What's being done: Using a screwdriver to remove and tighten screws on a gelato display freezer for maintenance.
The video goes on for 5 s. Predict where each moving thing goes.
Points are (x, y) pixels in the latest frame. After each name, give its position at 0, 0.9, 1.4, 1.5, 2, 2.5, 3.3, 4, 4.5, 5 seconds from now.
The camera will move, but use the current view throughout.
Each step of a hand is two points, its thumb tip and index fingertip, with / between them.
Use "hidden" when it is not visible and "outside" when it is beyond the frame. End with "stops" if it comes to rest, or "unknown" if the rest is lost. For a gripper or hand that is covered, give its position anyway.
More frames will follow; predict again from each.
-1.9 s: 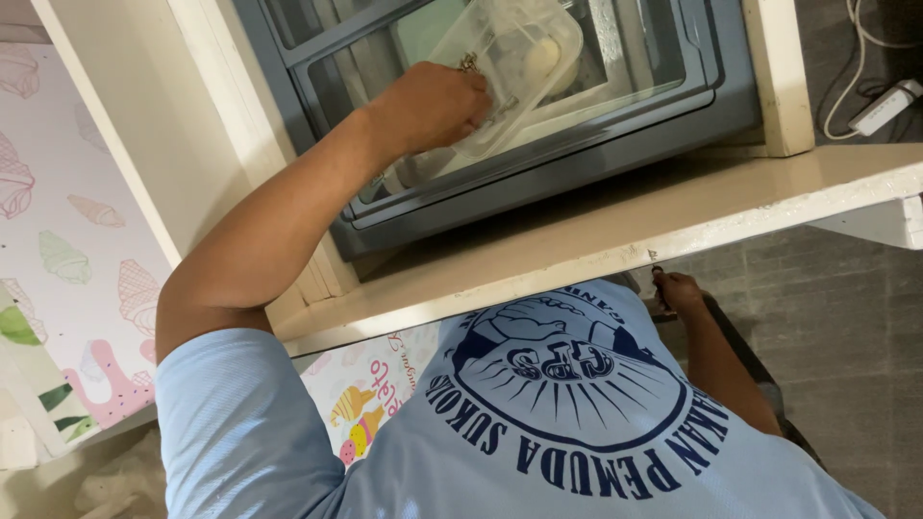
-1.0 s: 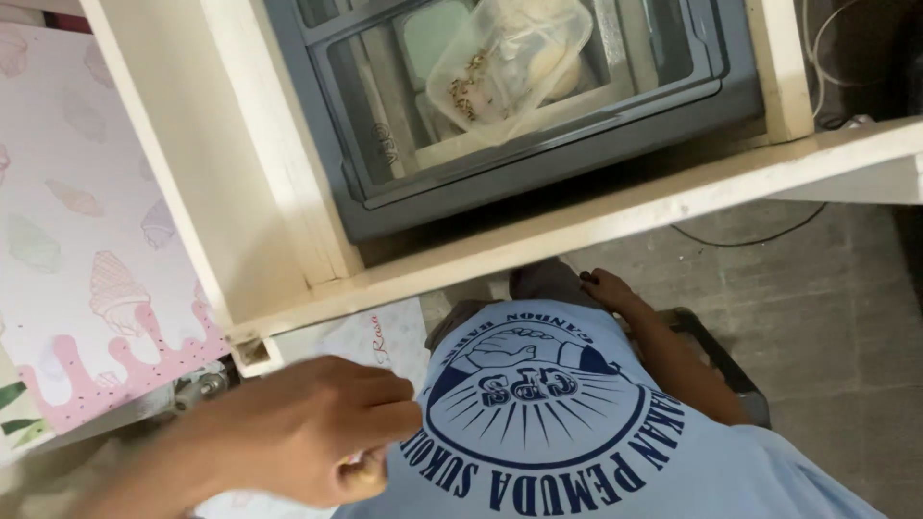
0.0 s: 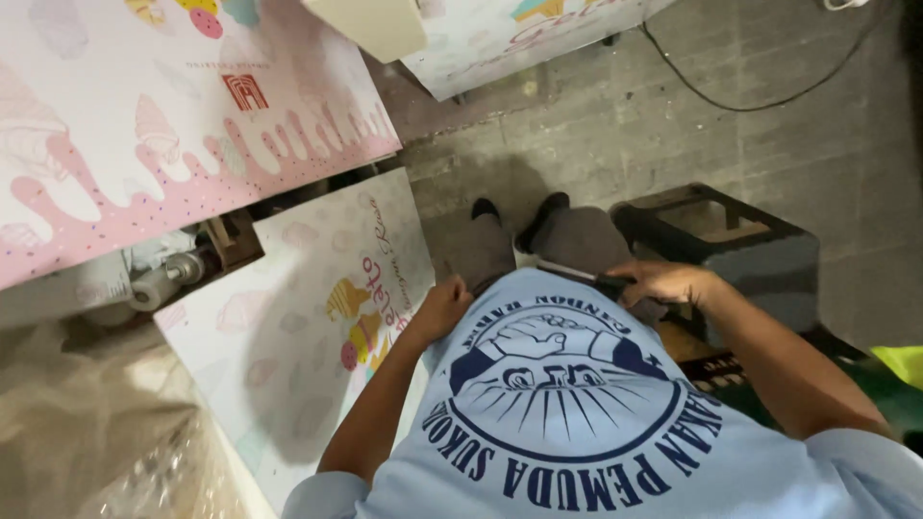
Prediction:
black-handled screwdriver: (594, 277) (515, 173) (503, 167) (503, 170) (502, 167) (495, 160) stops
small metal screw: hidden (489, 144) (485, 139) (489, 139) (484, 131) (479, 125) stops
left hand: (468, 297)/(460, 300) (482, 143)/(479, 136) (483, 137)/(479, 133) (486, 136)/(483, 132) (485, 134)/(483, 130) (488, 147)/(493, 144) stops
right hand: (622, 299)/(608, 276) (516, 186)/(515, 189) (501, 182)/(503, 179) (502, 187)/(503, 179) (499, 183)/(504, 170) (499, 173)/(502, 173) (505, 168)/(503, 175) (492, 178)/(505, 174) stops

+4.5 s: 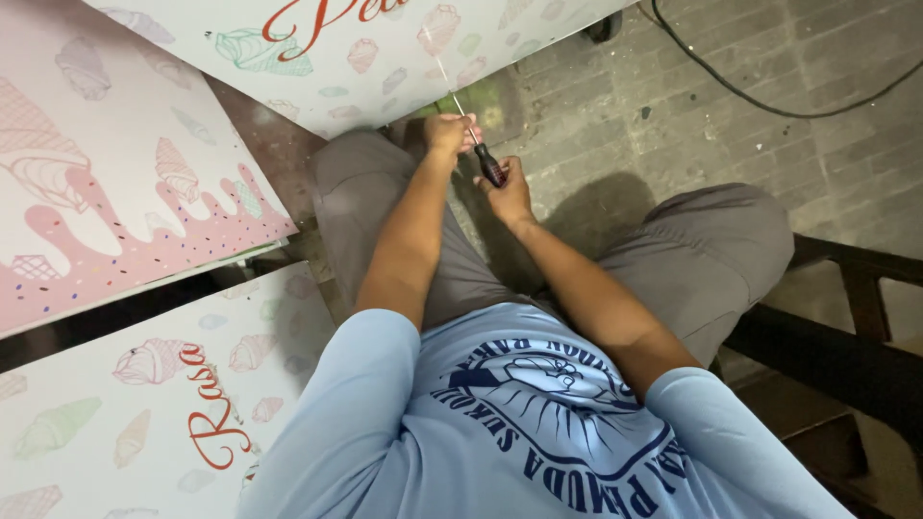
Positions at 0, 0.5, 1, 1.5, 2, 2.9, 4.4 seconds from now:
right hand: (478, 171)/(497, 166) (483, 171)/(491, 170) (470, 182)/(489, 164) (477, 179)/(487, 167) (479, 170)/(479, 163) (476, 169)/(478, 164) (475, 162)/(471, 161)

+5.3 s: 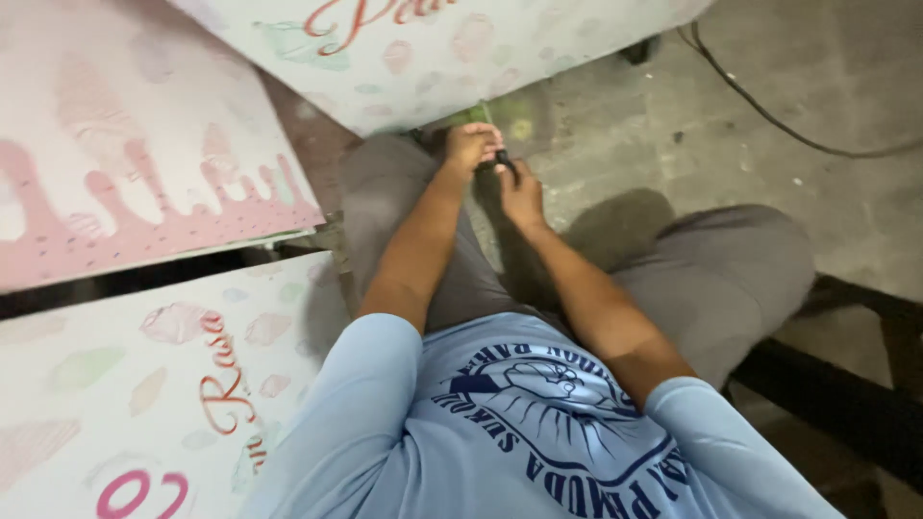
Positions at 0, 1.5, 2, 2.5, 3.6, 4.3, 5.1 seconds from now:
black-handled screwdriver: (499, 151) (572, 142) outside outside outside hidden hidden
left hand: (496, 131)/(496, 125) outside outside unknown
right hand: (502, 165)/(507, 166) (581, 100)/(567, 143) outside/(865, 126) outside outside unknown

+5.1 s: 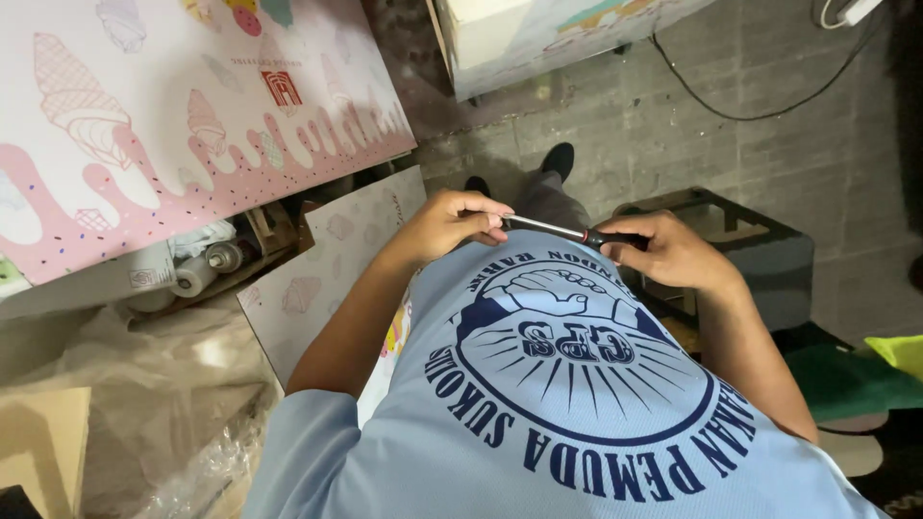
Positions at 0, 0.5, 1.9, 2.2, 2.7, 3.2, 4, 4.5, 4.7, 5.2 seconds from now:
black-handled screwdriver: (584, 236) (586, 226) (487, 150) (483, 152) (485, 154) (483, 161) (485, 158) (487, 162) (483, 156) (481, 158)
small metal screw: (506, 216) (498, 211) (461, 120) (457, 121) (466, 116) hidden hidden hidden hidden (464, 106)
left hand: (493, 222)/(505, 208) (491, 217)/(508, 213) (465, 111)/(455, 113) (457, 116)/(456, 116) (467, 113)/(464, 112) (464, 120)/(455, 119) (478, 140)/(479, 141) (480, 141)/(484, 141) (473, 138)/(477, 138) (476, 139)/(472, 142)
right hand: (606, 254)/(593, 245) (622, 248)/(598, 231) (487, 169)/(488, 156) (486, 170)/(487, 155) (487, 171)/(489, 155) (485, 178)/(488, 163) (513, 168)/(494, 176) (519, 181)/(493, 183) (508, 175)/(498, 182) (499, 179)/(502, 180)

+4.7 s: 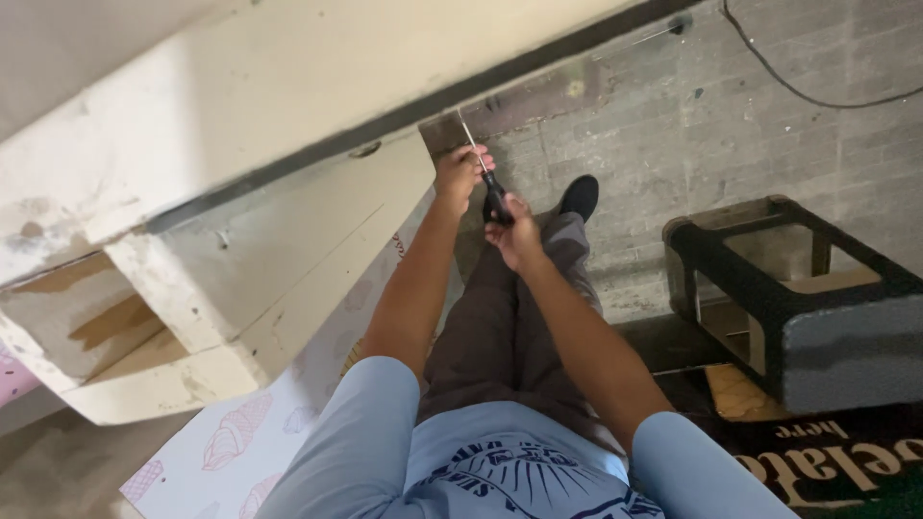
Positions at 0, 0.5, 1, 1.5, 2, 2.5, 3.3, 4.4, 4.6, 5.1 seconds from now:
right hand: (515, 196)/(504, 204) (504, 203)/(510, 200) (508, 202)/(518, 195) (505, 206)/(509, 205) (516, 201)/(509, 214) (528, 200)/(498, 222) (508, 204)/(491, 218) (518, 193)/(490, 203) (499, 197)/(502, 193) (487, 208)/(501, 193)

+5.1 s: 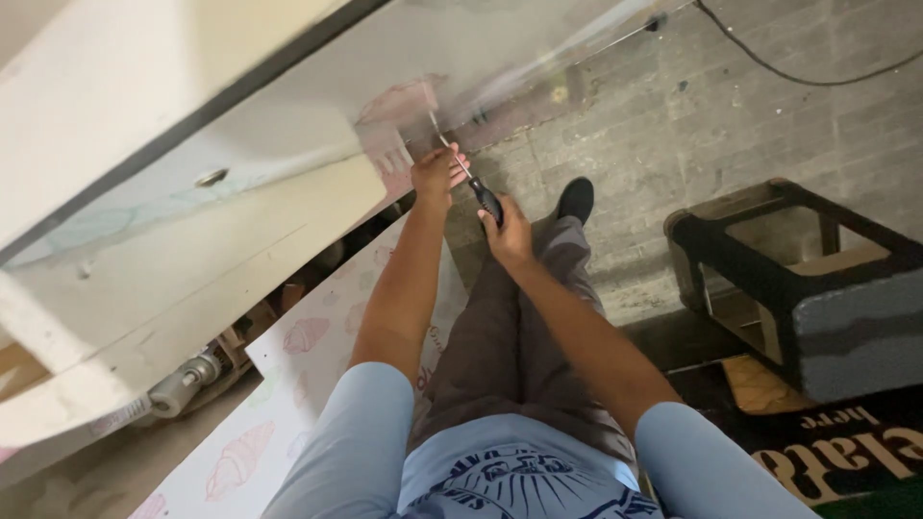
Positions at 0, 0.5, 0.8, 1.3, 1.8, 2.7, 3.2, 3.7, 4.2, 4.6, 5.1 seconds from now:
black-handled screwdriver: (473, 182) (477, 183) (473, 185) (535, 235) (668, 305) (820, 154) (832, 112) (827, 104) (831, 91) (818, 63) (746, 17)
left hand: (453, 146)/(452, 149) (452, 147)/(454, 147) (455, 154)/(455, 152) (422, 269)/(420, 267) (324, 261)/(343, 246) unknown
right hand: (478, 214)/(491, 198) (480, 216)/(492, 198) (479, 208)/(485, 200) (529, 243)/(532, 243) (655, 318)/(652, 316) (853, 149)/(852, 158) (837, 123)/(830, 134) (823, 114)/(821, 122) (827, 101)/(824, 107) (821, 68)/(818, 73) (814, 22)/(758, 8)

